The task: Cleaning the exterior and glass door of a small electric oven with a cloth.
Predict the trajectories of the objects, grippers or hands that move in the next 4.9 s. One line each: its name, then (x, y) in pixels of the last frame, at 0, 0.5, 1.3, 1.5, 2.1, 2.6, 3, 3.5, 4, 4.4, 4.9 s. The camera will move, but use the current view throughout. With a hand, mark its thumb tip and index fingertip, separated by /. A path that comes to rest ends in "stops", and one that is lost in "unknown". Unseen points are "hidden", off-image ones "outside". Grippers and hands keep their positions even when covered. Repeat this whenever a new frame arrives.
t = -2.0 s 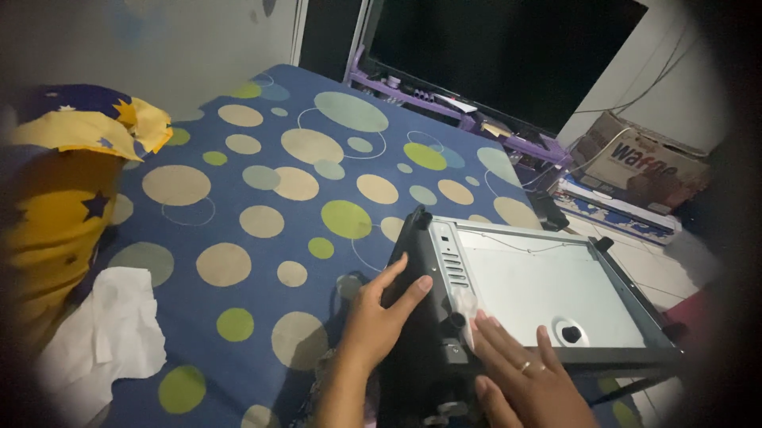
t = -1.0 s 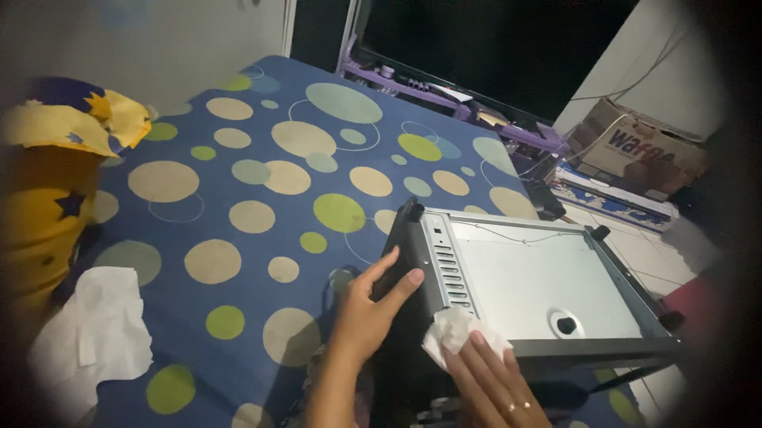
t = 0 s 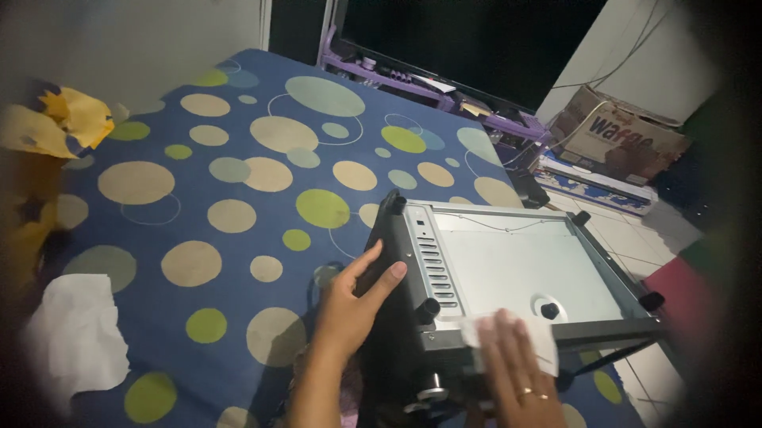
small white wiping cloth: (512, 341) (548, 336) (636, 329) (637, 323) (654, 317) (654, 319) (564, 336) (549, 334) (592, 329) (647, 319) (513, 333)
right hand: (472, 385)/(487, 321) (515, 371)/(530, 318) (607, 344)/(606, 311) (612, 340)/(608, 307) (629, 330)/(623, 303) (636, 334)/(630, 304) (552, 353)/(549, 317) (547, 357)/(537, 323) (581, 351)/(579, 315) (659, 335)/(651, 313) (503, 367)/(502, 328)

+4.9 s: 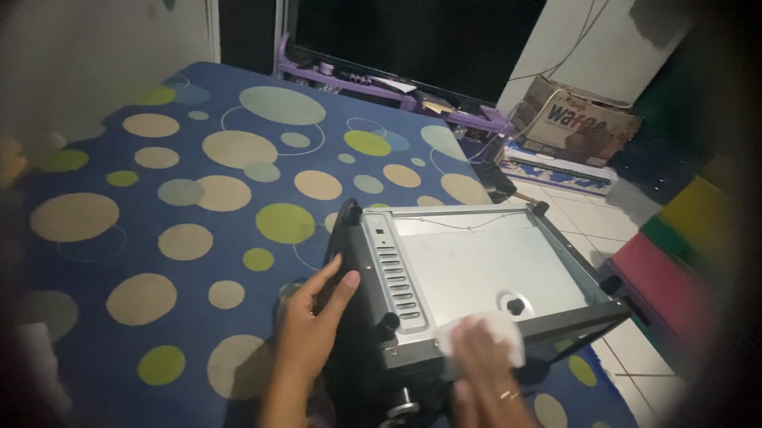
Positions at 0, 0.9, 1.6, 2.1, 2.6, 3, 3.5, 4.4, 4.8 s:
small white wiping cloth: (481, 336) (544, 337) (589, 321) (550, 328) (495, 333) (418, 279) (414, 269) (394, 240) (390, 215)
left hand: (352, 277)/(341, 258) (357, 279)/(348, 262) (391, 282)/(339, 261) (392, 286)/(334, 259) (386, 278)/(357, 252) (387, 282)/(355, 252) (392, 284)/(342, 262) (392, 287)/(351, 251) (399, 292)/(344, 269)
right hand: (474, 373)/(470, 332) (528, 360)/(528, 331) (576, 345)/(578, 314) (532, 336)/(525, 319) (500, 349)/(486, 324) (433, 269)/(435, 266) (420, 275)/(424, 269) (410, 244)/(403, 228) (397, 229)/(385, 214)

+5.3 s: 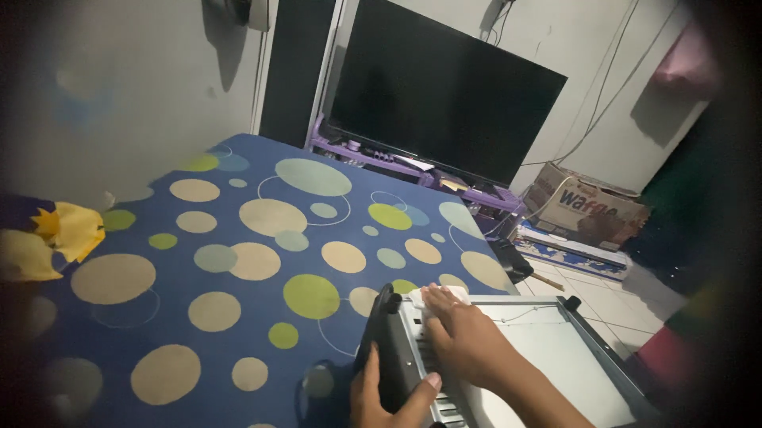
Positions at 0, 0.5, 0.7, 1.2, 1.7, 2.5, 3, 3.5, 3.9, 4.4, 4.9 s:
small white wiping cloth: (441, 296) (485, 296) (504, 293) (521, 295) (432, 297) (538, 300) (461, 301) (532, 301) (516, 292) (561, 292) (582, 301)
right hand: (429, 321)/(422, 293) (471, 305)/(474, 291) (500, 297)/(502, 293) (513, 296)/(519, 302) (414, 314)/(420, 294) (537, 309)/(536, 301) (454, 327)/(454, 309) (514, 307)/(517, 297) (534, 304)/(522, 286) (569, 292)/(561, 289) (582, 297)/(568, 291)

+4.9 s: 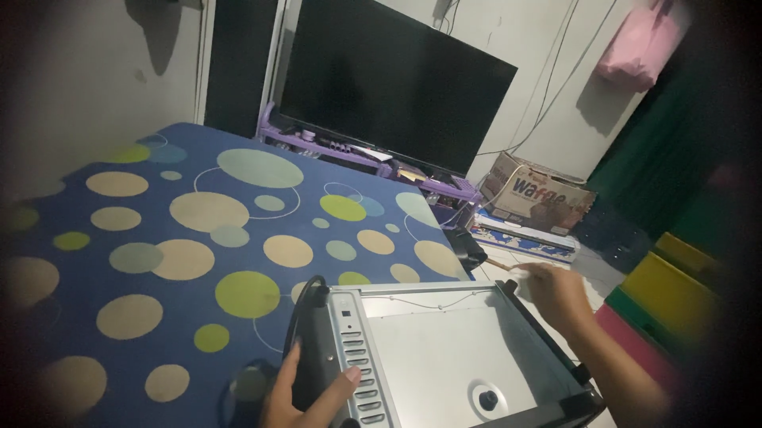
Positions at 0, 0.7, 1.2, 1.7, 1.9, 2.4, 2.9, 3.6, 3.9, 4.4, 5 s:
small white wiping cloth: (526, 289) (517, 316) (530, 329) (536, 337) (543, 341) (524, 330) (511, 319) (502, 296) (511, 312) (566, 355) (556, 355)
right hand: (526, 284)/(513, 279) (518, 344)/(510, 321) (535, 364)/(523, 344) (540, 382)/(534, 355) (527, 366)/(546, 336) (534, 349)/(535, 319) (528, 339)/(512, 319) (518, 331)/(496, 291) (533, 336)/(509, 304) (551, 388)/(552, 382) (563, 397)/(540, 378)

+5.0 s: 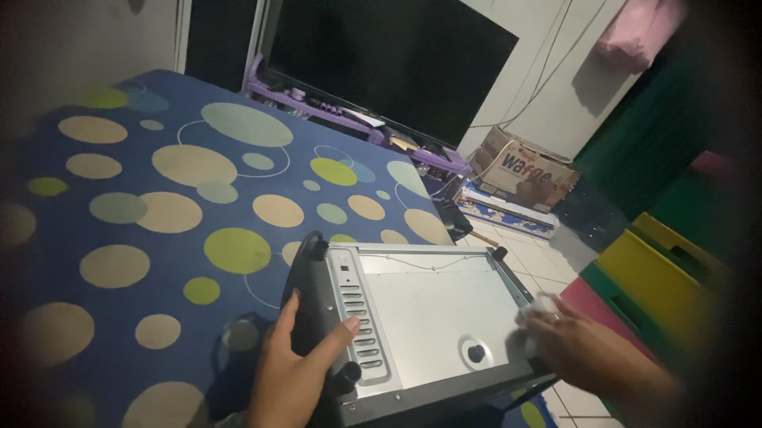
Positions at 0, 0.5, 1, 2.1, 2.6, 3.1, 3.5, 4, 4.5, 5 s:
small white wiping cloth: (537, 316) (526, 297) (572, 338) (560, 333) (535, 353) (504, 288) (491, 290) (476, 266) (482, 266) (480, 258)
right hand: (541, 354)/(520, 337) (524, 312)/(503, 297) (564, 368)/(559, 336) (564, 336)/(557, 327) (536, 381)/(520, 350) (540, 312)/(516, 296) (481, 318)/(474, 294) (460, 294)/(461, 267) (466, 286)/(472, 261) (464, 279)/(470, 255)

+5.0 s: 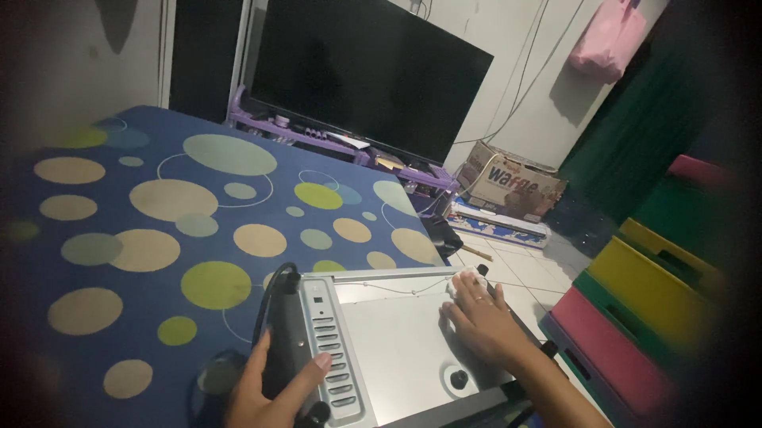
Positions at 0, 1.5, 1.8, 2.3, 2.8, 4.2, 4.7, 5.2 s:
small white wiping cloth: (466, 284) (464, 288) (456, 295) (468, 289) (458, 298) (473, 284) (460, 281) (456, 280)
left hand: (323, 359)/(292, 333) (320, 360)/(287, 332) (321, 360)/(289, 330) (323, 355)/(286, 335) (327, 361)/(290, 338) (322, 375)/(267, 332) (322, 374)/(277, 327) (322, 372)/(289, 325)
right hand: (449, 308)/(455, 281) (439, 325)/(438, 306) (428, 323)/(433, 287) (442, 332)/(442, 308) (439, 322)/(448, 296) (463, 312)/(458, 292) (451, 336)/(447, 303) (443, 317)/(441, 293)

